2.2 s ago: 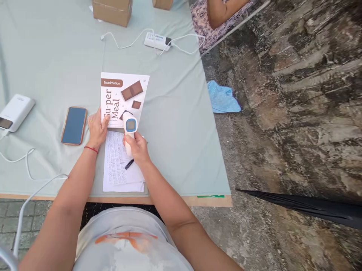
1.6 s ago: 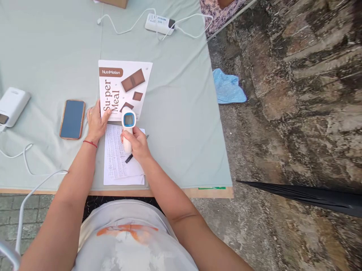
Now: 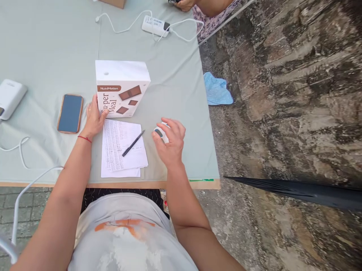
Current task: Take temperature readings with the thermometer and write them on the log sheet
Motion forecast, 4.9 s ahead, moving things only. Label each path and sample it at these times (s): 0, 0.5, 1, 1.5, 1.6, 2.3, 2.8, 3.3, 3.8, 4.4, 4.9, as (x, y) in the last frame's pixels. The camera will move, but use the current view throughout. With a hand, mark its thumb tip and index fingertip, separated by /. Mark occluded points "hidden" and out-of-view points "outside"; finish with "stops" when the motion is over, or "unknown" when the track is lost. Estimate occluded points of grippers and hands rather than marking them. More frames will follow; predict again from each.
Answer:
black pen: (133, 143) (133, 143) (133, 143) (133, 144) (131, 147) (147, 147) (142, 147) stops
left hand: (108, 111)/(101, 93) (109, 119)/(101, 104) (102, 115)/(97, 114) (106, 118)/(99, 117) (108, 121)/(101, 119) (117, 141)/(104, 122) stops
right hand: (153, 132)/(154, 125) (190, 126)/(181, 115) (159, 130)/(151, 124) (143, 135)/(136, 136) (142, 138)/(136, 140) (131, 141)/(132, 141) (127, 143)/(128, 145) (127, 144)/(129, 146) stops

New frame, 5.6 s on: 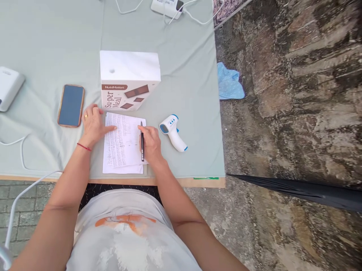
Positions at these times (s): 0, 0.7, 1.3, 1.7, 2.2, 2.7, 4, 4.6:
white and blue infrared thermometer: (173, 131) (169, 127) (133, 116) (131, 114) (129, 115) (151, 122) (170, 127) (170, 127)
white Super Meal box: (129, 81) (127, 78) (120, 79) (121, 79) (121, 79) (118, 78) (125, 81) (125, 81)
black pen: (142, 142) (138, 153) (138, 153) (138, 153) (138, 153) (138, 153) (159, 134) (146, 144)
left hand: (117, 129)/(101, 113) (111, 106)/(102, 87) (104, 102)/(104, 93) (105, 102)/(105, 93) (111, 107)/(104, 91) (109, 106)/(100, 86) (119, 136)/(93, 97) (117, 137)/(96, 99)
right hand: (142, 135)/(135, 128) (162, 134)/(169, 130) (128, 119)/(126, 123) (126, 118)/(125, 122) (123, 121)/(124, 122) (142, 130)/(138, 127) (143, 137)/(144, 138) (130, 139)/(130, 140)

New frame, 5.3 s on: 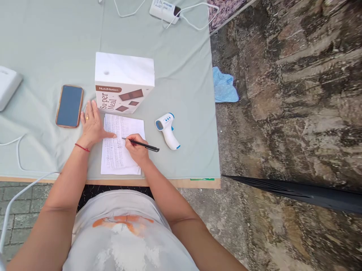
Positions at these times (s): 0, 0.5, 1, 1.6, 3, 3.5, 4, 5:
white and blue infrared thermometer: (167, 129) (167, 129) (167, 129) (167, 129) (167, 129) (167, 129) (162, 125) (135, 93)
black pen: (141, 145) (143, 144) (142, 144) (143, 144) (144, 148) (131, 144) stops
right hand: (126, 140)/(126, 141) (127, 140)/(127, 142) (127, 140)/(128, 142) (128, 139)/(129, 141) (136, 137)/(131, 134) (148, 136)/(142, 127) (156, 132)/(160, 127) (126, 97)/(124, 103)

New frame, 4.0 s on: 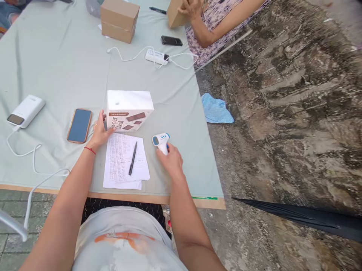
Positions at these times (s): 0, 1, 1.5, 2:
white and blue infrared thermometer: (162, 143) (137, 117) (135, 116) (138, 141)
white Super Meal box: (129, 111) (124, 106) (125, 104) hidden
left hand: (116, 128)/(106, 110) (109, 120)/(110, 113) (110, 120)/(111, 112) unknown
right hand: (157, 149)/(162, 145) (130, 119)/(128, 123) (129, 118)/(126, 121) (131, 145)/(132, 144)

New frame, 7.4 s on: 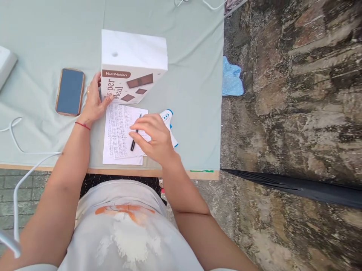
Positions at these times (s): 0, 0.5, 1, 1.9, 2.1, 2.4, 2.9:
black pen: (136, 133) (130, 131) (154, 134) (146, 134) stops
left hand: (113, 97)/(104, 71) (113, 100)/(105, 74) (119, 115)/(97, 78) unknown
right hand: (135, 135)/(128, 134) (140, 128)/(137, 130) (133, 130)/(136, 131) (129, 131)/(131, 133) stops

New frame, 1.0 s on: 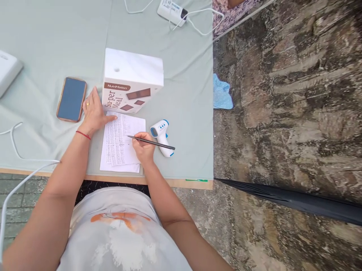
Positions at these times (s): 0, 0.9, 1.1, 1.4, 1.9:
black pen: (152, 142) (144, 142) stops

